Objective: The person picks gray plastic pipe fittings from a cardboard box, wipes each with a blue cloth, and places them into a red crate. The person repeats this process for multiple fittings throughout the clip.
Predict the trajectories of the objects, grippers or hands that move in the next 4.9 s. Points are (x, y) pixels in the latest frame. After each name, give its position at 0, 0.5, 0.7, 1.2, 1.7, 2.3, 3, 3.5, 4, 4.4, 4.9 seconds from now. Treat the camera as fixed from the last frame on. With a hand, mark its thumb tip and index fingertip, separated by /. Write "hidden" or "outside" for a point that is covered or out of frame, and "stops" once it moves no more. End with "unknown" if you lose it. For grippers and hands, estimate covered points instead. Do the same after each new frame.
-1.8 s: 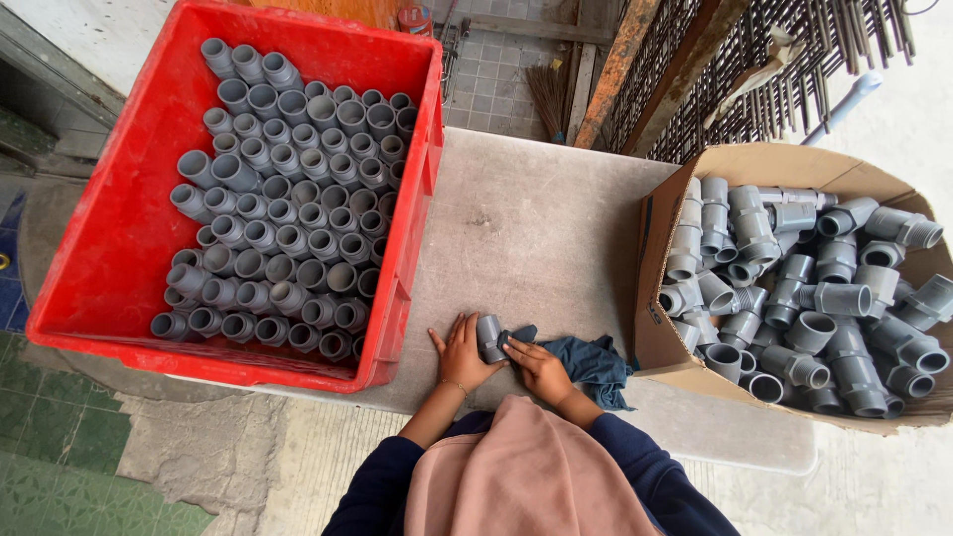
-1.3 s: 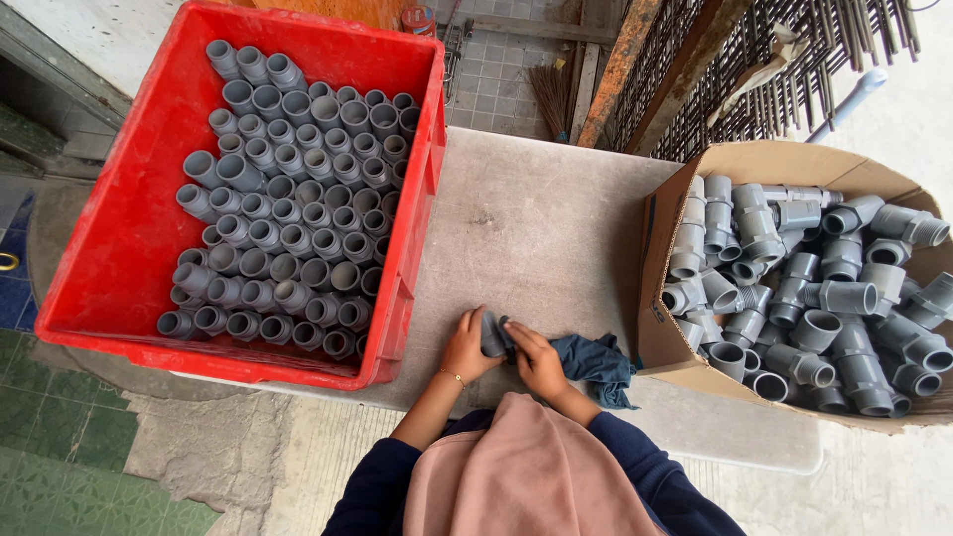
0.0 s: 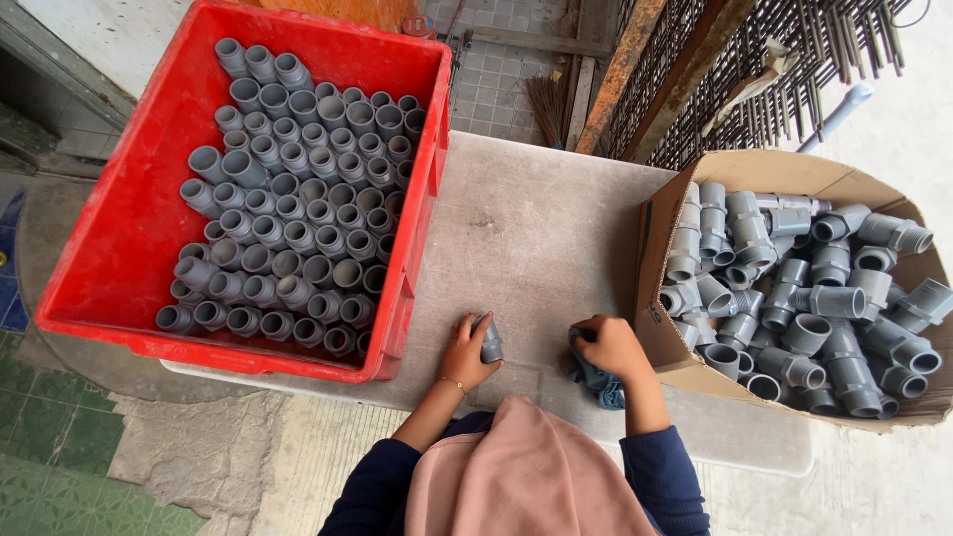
gray plastic pipe fitting: (488, 339) (482, 336) (482, 338) (484, 336) (486, 335) (482, 336) (476, 336) (485, 337) (501, 302) (347, 172) (326, 95)
blue cloth: (599, 372) (591, 363) (586, 360) (584, 364) (585, 362) (585, 364) (582, 361) (588, 360) (588, 352) stops
left hand: (500, 366)/(492, 314) (492, 359)/(481, 309) (492, 360)/(481, 310) (488, 356)/(479, 310) (495, 359)/(480, 310) (496, 361)/(467, 318) (496, 360)/(458, 316) (499, 363)/(477, 310) (498, 351)/(491, 266) (349, 246)/(325, 154) (322, 131)/(303, 93)
right hand: (577, 340)/(572, 328) (500, 358)/(499, 335) (499, 343)/(495, 333) (482, 350)/(478, 323) (501, 350)/(481, 335) (505, 354)/(487, 349) (510, 343)/(499, 338) (522, 358)/(511, 339) (503, 307)/(513, 263) (362, 208)/(380, 164) (322, 111)/(333, 79)

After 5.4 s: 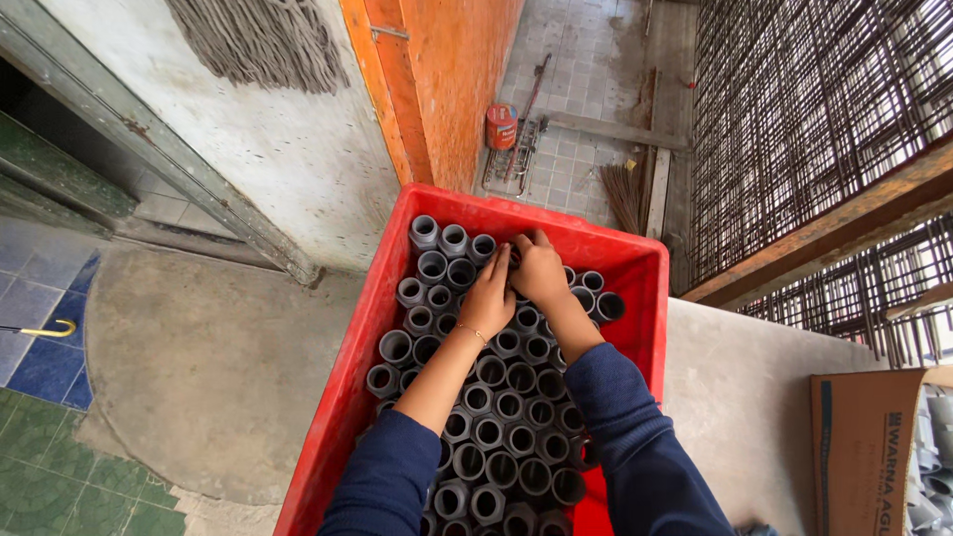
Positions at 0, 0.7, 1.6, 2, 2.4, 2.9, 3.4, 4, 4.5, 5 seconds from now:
left hand: (506, 290)/(508, 244) (499, 300)/(513, 253) (487, 258)/(488, 246) (505, 283)/(514, 246) (505, 293)/(514, 251) (558, 338)/(582, 288) (818, 460)/(864, 426) outside outside outside
right hand: (511, 264)/(512, 240) (513, 281)/(515, 240) (508, 267)/(516, 237) (513, 276)/(514, 240) (520, 298)/(522, 253) (581, 358)/(590, 294) (844, 483)/(872, 433) outside outside outside

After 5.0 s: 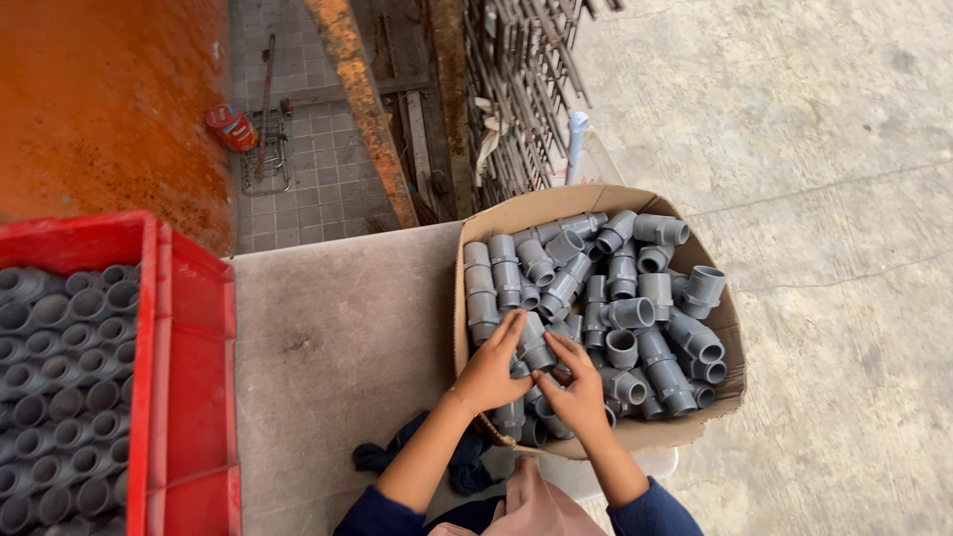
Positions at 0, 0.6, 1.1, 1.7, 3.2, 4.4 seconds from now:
gray plastic pipe fitting: (533, 342) (336, 454) (339, 465) (340, 467) (334, 469) (333, 462)
left hand: (532, 377)/(526, 311) (349, 487)/(321, 425) (351, 494)/(333, 438) (347, 493)/(335, 437) (344, 495)/(328, 431) (340, 486)/(326, 432)
right hand: (538, 376)/(547, 333) (370, 464)/(358, 435) (355, 473)/(332, 439) (354, 476)/(333, 457) (355, 471)/(324, 457) (320, 483)/(313, 465)

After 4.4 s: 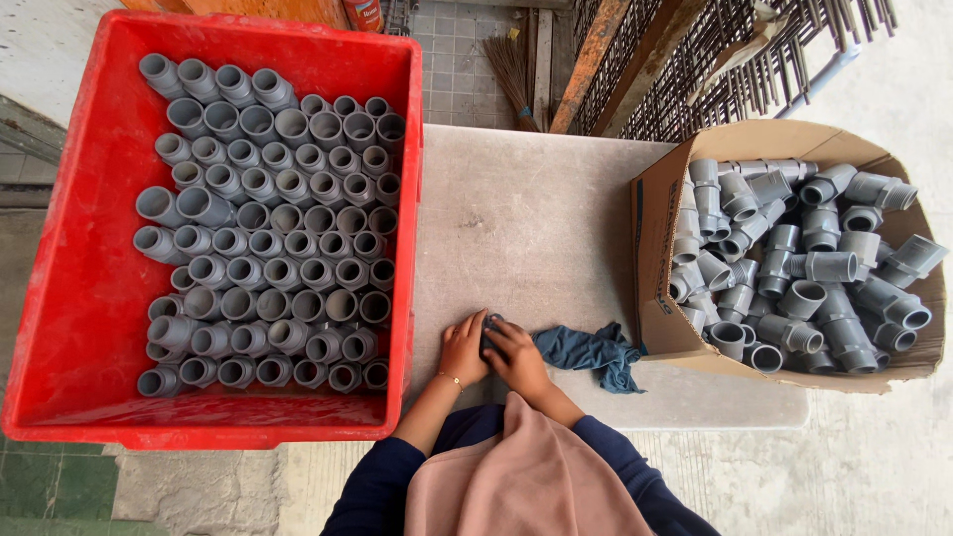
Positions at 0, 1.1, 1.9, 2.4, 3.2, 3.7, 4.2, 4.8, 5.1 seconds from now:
right hand: (486, 349)/(483, 331) (510, 343)/(521, 315) (526, 361)/(510, 345) (527, 360)/(509, 348) (515, 352)/(516, 337) (488, 355)/(486, 332) (507, 352)/(493, 334) (514, 339)/(503, 321) (506, 324)/(496, 304)

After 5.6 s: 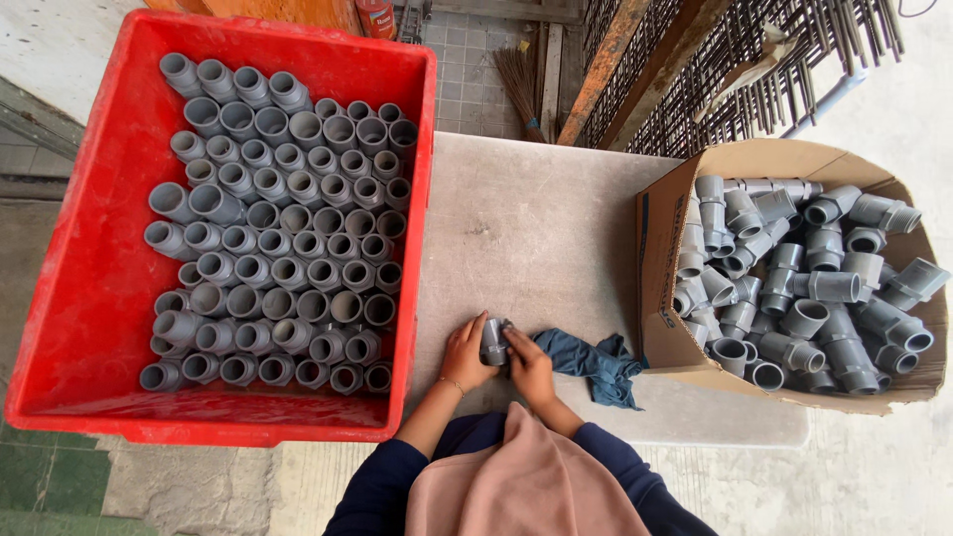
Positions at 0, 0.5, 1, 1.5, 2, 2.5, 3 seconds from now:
right hand: (511, 348)/(502, 329) (519, 363)/(503, 352) (512, 366)/(495, 360) (497, 368)/(473, 355) (501, 362)/(482, 344) (506, 341)/(492, 320) (510, 343)/(501, 325)

